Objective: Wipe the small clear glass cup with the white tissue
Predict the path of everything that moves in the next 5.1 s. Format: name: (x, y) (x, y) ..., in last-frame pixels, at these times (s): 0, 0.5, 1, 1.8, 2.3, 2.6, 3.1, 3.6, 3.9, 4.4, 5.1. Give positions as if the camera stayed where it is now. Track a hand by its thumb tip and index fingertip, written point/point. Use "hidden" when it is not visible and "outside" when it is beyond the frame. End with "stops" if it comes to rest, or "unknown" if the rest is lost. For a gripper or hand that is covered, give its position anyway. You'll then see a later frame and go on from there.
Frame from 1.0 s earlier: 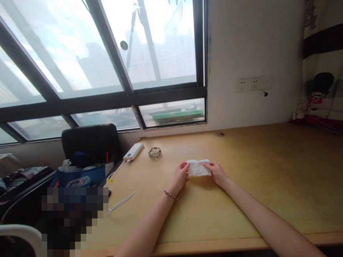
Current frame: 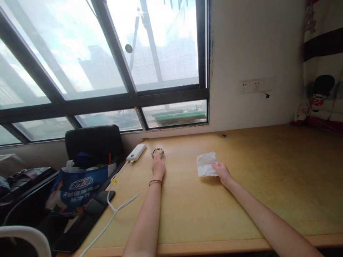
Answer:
small clear glass cup: (158, 153) (176, 153) (206, 164) (208, 167) (207, 167) (206, 168) (208, 165) (207, 170) (208, 168) (205, 164) (208, 169)
white tissue: (207, 164) (209, 162) (207, 168) (210, 169) (213, 163) (208, 178) (211, 175) (212, 170) (209, 176) (210, 170) (213, 172)
left hand: (163, 160)/(160, 153) (178, 161)/(179, 158) (204, 175)/(202, 162) (209, 175)/(206, 159) (210, 176)/(204, 158) (202, 165)/(207, 163) (210, 172)/(209, 164) (203, 166)/(206, 168) (203, 165)/(206, 167) (206, 168)/(205, 163) (209, 172)/(209, 167)
right hand: (211, 163)/(210, 166) (213, 160)/(211, 161) (210, 162)/(205, 161) (210, 165)/(208, 162) (211, 163)/(211, 167) (205, 170)/(202, 170) (210, 168)/(209, 171) (212, 165)/(211, 169) (207, 171)/(205, 172) (213, 160)/(208, 168) (212, 166)/(212, 170)

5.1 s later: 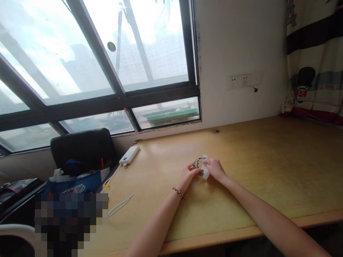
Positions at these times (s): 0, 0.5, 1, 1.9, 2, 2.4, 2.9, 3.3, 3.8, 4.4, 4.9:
small clear glass cup: (200, 166) (202, 161) (200, 162) (199, 163) (199, 163) (200, 166) (199, 166) (201, 174) (201, 163) (202, 166) (209, 155)
left hand: (201, 169)/(201, 164) (199, 166)/(200, 161) (199, 167)/(198, 159) (203, 170)/(203, 163) (202, 169)/(202, 164) (198, 165)/(202, 166) (197, 164)/(201, 164) (195, 165)/(203, 173) (201, 170)/(204, 161) (203, 171)/(202, 168) (203, 169)/(199, 166)
right hand: (205, 162)/(205, 166) (203, 165)/(201, 166) (202, 165)/(201, 166) (200, 169)/(198, 168) (200, 168)/(199, 170) (204, 161)/(205, 165) (201, 166)/(204, 169) (201, 166)/(202, 167) (204, 161)/(203, 164) (205, 161)/(206, 162) (209, 158)/(208, 158)

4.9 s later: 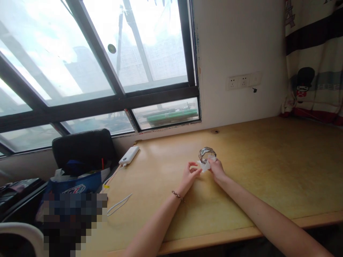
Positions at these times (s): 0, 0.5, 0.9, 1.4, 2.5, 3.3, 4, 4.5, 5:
small clear glass cup: (207, 156) (201, 165) (196, 163) (194, 164) (199, 164) (197, 165) (199, 163) (195, 165) (197, 162)
white tissue: (206, 165) (197, 170) (193, 169) hidden (195, 168) (192, 162) (193, 159) (195, 164) (193, 159)
left hand: (201, 170)/(198, 166) (207, 170)/(209, 179) (199, 167)/(198, 173) unknown
right hand: (208, 158)/(206, 159) (202, 164)/(200, 167) (198, 163)/(196, 161) (196, 167)/(196, 166) (201, 161)/(198, 165) (200, 164)/(199, 169) (204, 160)/(199, 163) stops

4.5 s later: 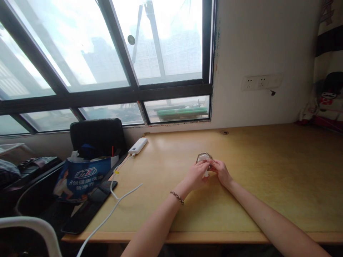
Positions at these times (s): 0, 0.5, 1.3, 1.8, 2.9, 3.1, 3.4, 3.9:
small clear glass cup: (205, 162) (207, 160) (208, 158) (202, 159) (213, 170) (207, 162) (213, 158) (213, 162)
left hand: (208, 176)/(213, 164) (203, 169)/(209, 160) (195, 155)/(209, 159) (202, 161)/(202, 157) (217, 180)/(216, 163) (221, 182)/(220, 165) (218, 177)/(220, 162) (209, 171)/(203, 157)
right hand: (211, 161)/(207, 162) (212, 159)/(208, 161) (212, 162)/(210, 156) (211, 161)/(210, 159) (212, 163)/(212, 164) (215, 160)/(212, 159) (221, 159)/(220, 157) (218, 160)/(222, 163)

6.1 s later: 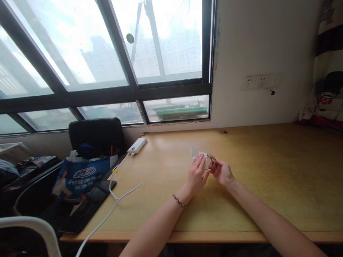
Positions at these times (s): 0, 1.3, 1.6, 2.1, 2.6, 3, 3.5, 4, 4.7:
small clear glass cup: (209, 162) (216, 156) (216, 156) (211, 160) (214, 161) (215, 158) (209, 164) (214, 159) (209, 167)
white tissue: (198, 156) (206, 156) (208, 157) (199, 155) (208, 158) (206, 158) (197, 155) (211, 160) (204, 159)
left hand: (209, 170)/(208, 158) (214, 176)/(215, 162) (215, 180)/(217, 164) (210, 171)/(209, 158) (217, 182)/(218, 164) (214, 178)/(216, 165) (208, 170)/(206, 157) (218, 184)/(220, 167) (200, 163)/(205, 158)
right hand: (215, 159)/(213, 159) (223, 155)/(224, 155) (222, 156)/(223, 156) (217, 157)/(216, 156) (216, 158)/(214, 157) (221, 156)/(221, 156) (215, 160)/(214, 159) (218, 159)/(216, 158) (212, 161)/(215, 165)

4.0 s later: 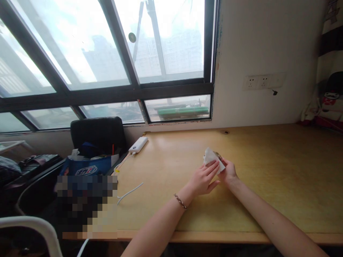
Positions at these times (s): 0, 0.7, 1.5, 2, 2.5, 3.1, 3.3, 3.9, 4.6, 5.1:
small clear glass cup: (215, 159) (210, 166) (216, 157) (215, 159) (214, 159) (208, 165) (206, 164) (206, 161) (239, 147) (247, 145)
white tissue: (212, 159) (206, 159) (214, 157) (209, 163) (199, 159) (205, 166) (202, 162) (205, 166) (206, 165) (203, 163)
left hand: (219, 184)/(222, 166) (201, 163)/(207, 157) (222, 181)/(225, 166) (208, 167)/(212, 160) (195, 160)/(200, 156) (199, 161)/(208, 160) (197, 159)/(204, 159) (203, 162)/(206, 163) (203, 163)/(202, 160) (198, 158)/(201, 158)
right hand: (220, 159)/(218, 157) (214, 161)/(216, 164) (221, 158)/(220, 156) (221, 157)/(224, 160) (221, 158)/(222, 158) (212, 163)/(213, 168) (208, 169)/(208, 171) (207, 168)/(207, 169) (239, 153)/(238, 152) (249, 150)/(249, 148)

